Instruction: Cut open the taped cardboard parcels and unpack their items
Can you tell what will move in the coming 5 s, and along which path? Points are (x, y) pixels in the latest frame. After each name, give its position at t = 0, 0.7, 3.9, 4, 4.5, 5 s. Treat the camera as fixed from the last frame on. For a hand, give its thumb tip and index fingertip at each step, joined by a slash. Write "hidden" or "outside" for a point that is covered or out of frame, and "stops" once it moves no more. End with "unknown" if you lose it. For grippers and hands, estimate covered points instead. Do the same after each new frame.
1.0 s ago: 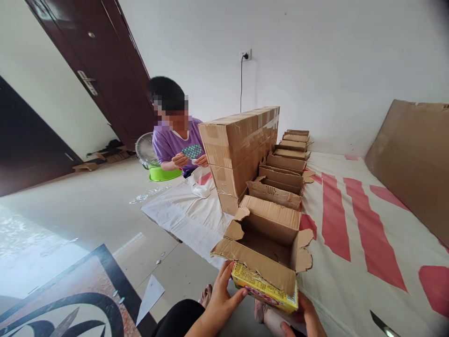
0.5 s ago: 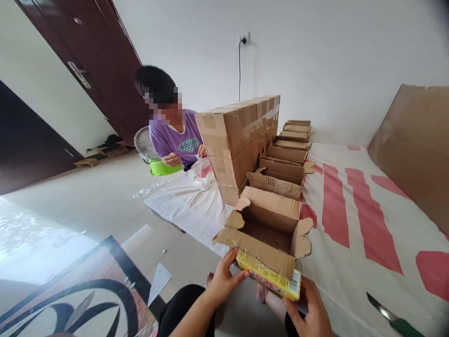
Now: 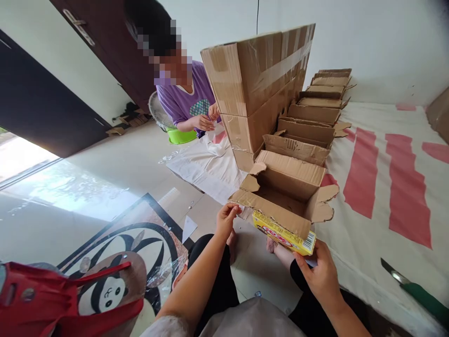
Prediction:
yellow snack box: (283, 234) (284, 235) hidden (255, 211) (270, 237) (294, 279)
right hand: (297, 252)/(304, 240) (296, 251)/(303, 240) (317, 139)/(319, 133) (318, 138)/(319, 129) (346, 201)/(350, 193) (303, 253)/(302, 240)

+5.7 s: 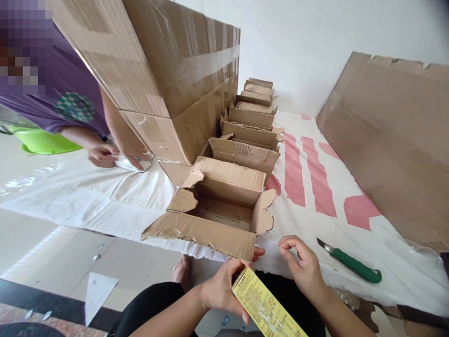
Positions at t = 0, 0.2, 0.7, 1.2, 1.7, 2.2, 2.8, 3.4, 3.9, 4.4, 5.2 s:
yellow snack box: (265, 305) (268, 308) (270, 314) (270, 314) (269, 312) (270, 313) (267, 314) (258, 309) stops
left hand: outside/(251, 277) outside/(252, 277) (250, 335)/(249, 281) (248, 329)/(252, 276) (248, 331)/(251, 276) (248, 328)/(251, 275) (245, 325)/(250, 275) (237, 318)/(248, 272) (236, 320)/(247, 272) stops
right hand: (283, 248)/(283, 252) (286, 257)/(285, 261) (335, 272)/(333, 274) (344, 287)/(338, 282) (339, 276)/(339, 274) (330, 279)/(332, 287) (330, 286)/(330, 293) (330, 282)/(323, 281) (330, 272)/(320, 261) (342, 281)/(327, 265) (341, 279)/(333, 281)

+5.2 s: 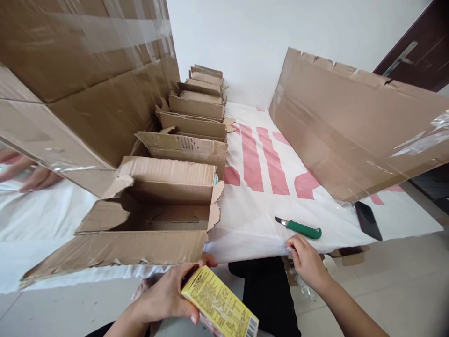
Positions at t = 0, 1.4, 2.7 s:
left hand: (195, 329)/(211, 270) (196, 329)/(210, 271) (194, 317)/(205, 270)
right hand: (293, 246)/(288, 249) (286, 253)/(280, 250) (298, 269)/(296, 268)

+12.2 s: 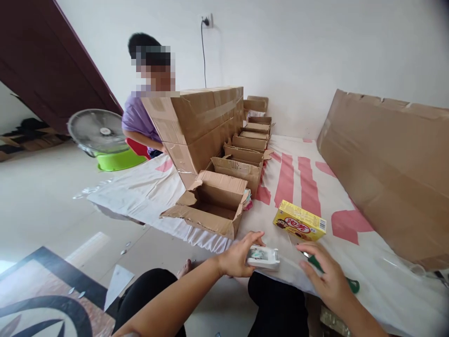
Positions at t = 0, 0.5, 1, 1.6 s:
left hand: (250, 268)/(262, 232) (252, 270)/(257, 243) (254, 271)/(257, 244) (256, 272)/(255, 249)
right hand: (304, 259)/(300, 248) (270, 249)/(269, 255) (262, 255)/(259, 245) (263, 260)/(259, 259)

